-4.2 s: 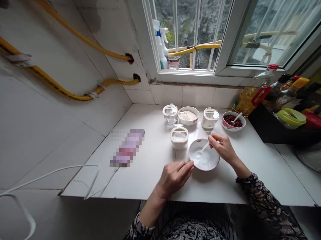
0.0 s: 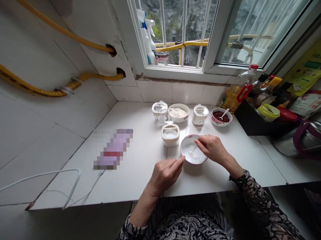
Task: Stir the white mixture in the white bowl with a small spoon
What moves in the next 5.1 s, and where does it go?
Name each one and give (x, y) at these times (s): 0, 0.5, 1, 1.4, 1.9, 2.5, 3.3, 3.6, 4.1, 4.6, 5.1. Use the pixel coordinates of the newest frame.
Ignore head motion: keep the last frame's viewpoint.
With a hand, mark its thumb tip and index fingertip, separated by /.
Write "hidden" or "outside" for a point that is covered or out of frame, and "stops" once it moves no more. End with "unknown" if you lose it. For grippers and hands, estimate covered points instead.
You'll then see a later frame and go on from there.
small white plastic spoon: (194, 149) (199, 144) (194, 126) (178, 131) (201, 143) (198, 148) (200, 147) stops
right hand: (196, 140)/(203, 148) (203, 134)/(211, 144) (202, 116)/(204, 129) (182, 128)/(186, 134) (206, 133)/(210, 141) (200, 140)/(206, 149) (204, 138)/(210, 147) stops

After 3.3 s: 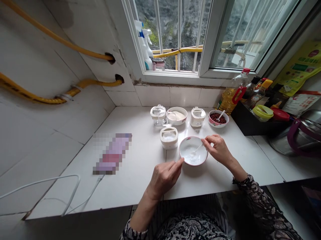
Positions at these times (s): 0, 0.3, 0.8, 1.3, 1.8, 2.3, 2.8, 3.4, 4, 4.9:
small white plastic spoon: (198, 148) (199, 148) (199, 148) (198, 149) (198, 148) (197, 148) (199, 147) (197, 147) (174, 133) (195, 150)
left hand: (180, 164)/(184, 159) (180, 164)/(184, 160) (180, 164)/(184, 160) (179, 164)/(184, 159) (180, 165)/(184, 160) (181, 165)/(186, 160) (186, 166)/(183, 168) (178, 167)/(188, 160) (177, 166)/(185, 161) (178, 166)/(185, 162)
right hand: (202, 139)/(208, 148) (202, 139)/(209, 148) (202, 138)/(210, 149) (202, 138)/(208, 148) (201, 138)/(208, 148) (201, 138)/(208, 148) (201, 138)/(207, 148) (202, 140)/(207, 149) (174, 132)/(180, 137) (197, 142)/(202, 150)

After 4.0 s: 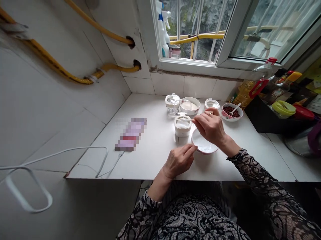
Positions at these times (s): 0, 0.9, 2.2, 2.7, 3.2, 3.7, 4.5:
small white plastic spoon: (190, 120) (207, 139) (206, 136) (209, 134) (190, 118) (209, 136) (203, 140)
right hand: (191, 118)/(195, 125) (210, 132)/(214, 140) (211, 128)/(216, 137) (215, 123)/(219, 135) (192, 114)/(195, 122) (214, 127)/(217, 136) (206, 132)/(211, 141)

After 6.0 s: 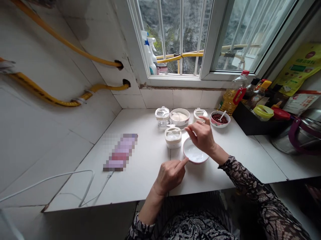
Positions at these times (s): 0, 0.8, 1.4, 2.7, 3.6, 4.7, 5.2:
small white plastic spoon: (182, 130) (192, 146) (196, 145) (195, 149) (196, 140) (195, 149) (198, 146)
right hand: (185, 127)/(187, 134) (194, 140)/(195, 147) (201, 135)/(206, 146) (197, 140)/(200, 147) (203, 130)/(206, 141) (197, 141)/(202, 150) (202, 137)/(205, 145)

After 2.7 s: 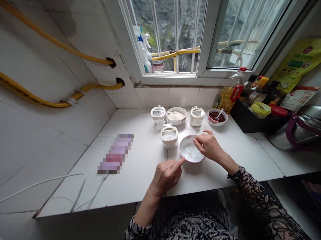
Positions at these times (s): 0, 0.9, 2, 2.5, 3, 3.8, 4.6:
small white plastic spoon: (192, 148) (193, 140) (192, 149) (195, 145) (192, 145) (180, 126) (192, 145)
right hand: (194, 139)/(198, 147) (200, 129)/(204, 140) (194, 141)/(199, 149) (199, 136)/(202, 144) (194, 137)/(199, 145) (184, 121)/(186, 130) (195, 137)/(198, 145)

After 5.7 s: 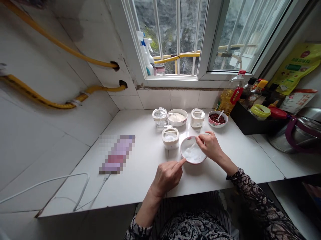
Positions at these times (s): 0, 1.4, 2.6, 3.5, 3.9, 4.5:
small white plastic spoon: (193, 145) (196, 144) (196, 144) (195, 144) (186, 128) (190, 135)
right hand: (195, 137)/(199, 145) (199, 134)/(205, 142) (201, 133)/(206, 144) (199, 133)/(205, 144) (193, 119)/(194, 130) (197, 126)/(200, 135)

